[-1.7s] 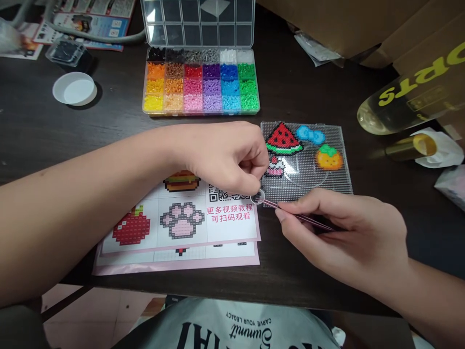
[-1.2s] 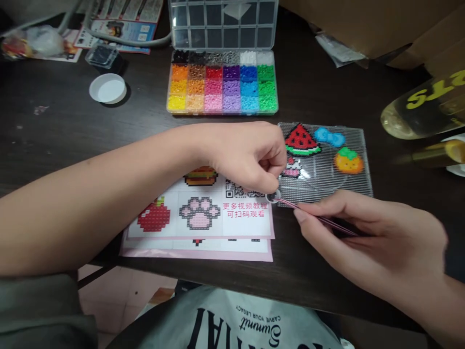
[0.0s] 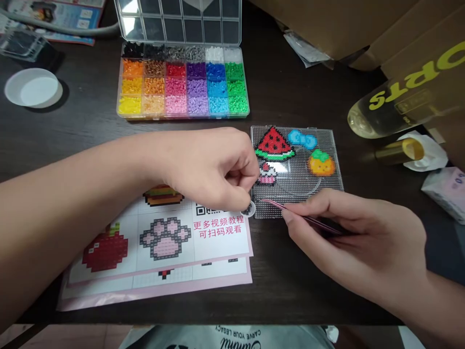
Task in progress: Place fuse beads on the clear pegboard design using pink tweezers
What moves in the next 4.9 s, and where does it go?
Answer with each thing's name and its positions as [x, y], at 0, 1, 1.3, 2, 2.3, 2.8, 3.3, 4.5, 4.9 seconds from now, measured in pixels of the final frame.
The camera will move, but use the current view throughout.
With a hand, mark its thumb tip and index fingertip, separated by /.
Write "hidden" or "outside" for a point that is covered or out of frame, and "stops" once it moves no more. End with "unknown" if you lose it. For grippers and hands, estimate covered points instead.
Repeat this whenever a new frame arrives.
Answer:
pink tweezers: [302, 215] [303, 227] [297, 227] [294, 228] [294, 229] [292, 228] [304, 213] hidden hidden
small white scoop of black beads: [248, 208] [247, 212] [250, 210] [249, 210] [249, 209] [248, 209] [248, 209] [238, 218] [243, 214]
right hand: [292, 214]/[289, 227] [288, 228]/[287, 223] [281, 224]/[278, 230] [282, 223]/[278, 233] [282, 225]/[277, 236] [282, 222]/[277, 236] [292, 211]/[289, 222] unknown

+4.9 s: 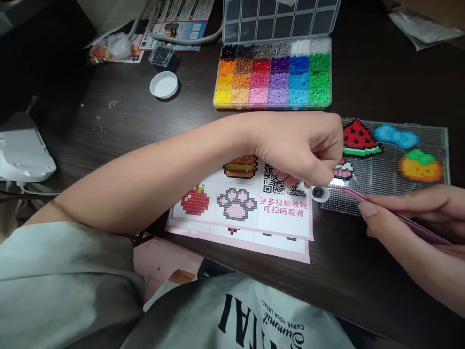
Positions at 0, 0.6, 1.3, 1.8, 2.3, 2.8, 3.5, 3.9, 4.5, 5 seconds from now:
pink tweezers: hidden [389, 215] [378, 217] [375, 217] [395, 214] [386, 203] [383, 203] [383, 204] [387, 214] [382, 218]

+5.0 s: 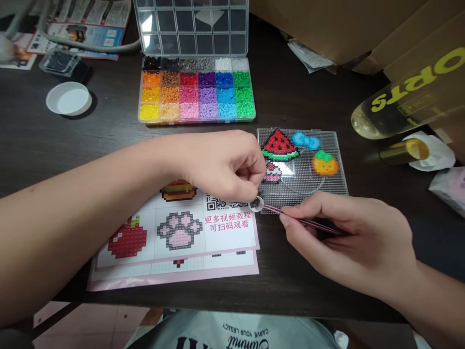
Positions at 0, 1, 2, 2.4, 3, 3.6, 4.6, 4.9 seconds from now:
pink tweezers: [302, 219] [311, 205] [308, 204] [307, 204] [305, 203] [303, 204] [299, 214] [301, 214]
left hand: [242, 188]/[240, 206] [241, 191]/[238, 205] [245, 193]/[232, 201] [244, 192]/[236, 204] [239, 189]/[238, 204] stops
right hand: [291, 215]/[289, 231] [301, 203]/[297, 214] unknown

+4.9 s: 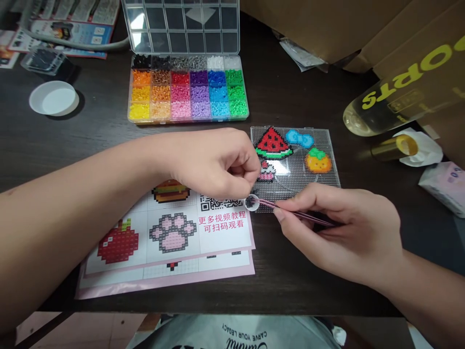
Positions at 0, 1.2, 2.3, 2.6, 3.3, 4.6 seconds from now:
pink tweezers: [295, 212] [300, 202] [304, 208] [295, 215] [290, 215] [299, 204]
right hand: [281, 208]/[281, 219] [292, 198]/[287, 208] [291, 205]/[292, 216] [282, 211]/[281, 222] [279, 212]/[277, 221] [290, 204]/[286, 214]

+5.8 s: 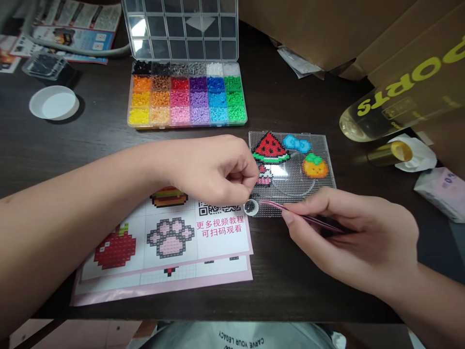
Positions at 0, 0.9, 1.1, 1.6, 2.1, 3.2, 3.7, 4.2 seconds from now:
pink tweezers: [301, 215] [301, 215] [302, 211] [300, 209] [299, 209] [304, 212] [295, 225] [292, 225]
right hand: [290, 213]/[293, 226] [290, 214]/[289, 225] [293, 209]/[292, 223] [291, 206]/[287, 219] [291, 204]/[285, 217] [293, 210]/[292, 217] [282, 223]/[283, 233] [280, 221]/[279, 234]

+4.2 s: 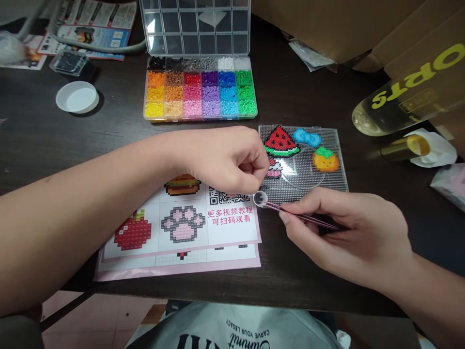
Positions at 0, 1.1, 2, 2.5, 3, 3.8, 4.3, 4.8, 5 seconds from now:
pink tweezers: [301, 215] [301, 215] [308, 204] [312, 206] [310, 205] [310, 203] [309, 202] [307, 212] [303, 212]
right hand: [289, 211]/[287, 224] [290, 211]/[287, 221] [299, 204]/[293, 212] [304, 203]/[298, 212] [301, 205]/[297, 214] [301, 201]/[296, 211] [302, 201]/[297, 213] [293, 211]/[292, 218] [291, 209]/[287, 219]

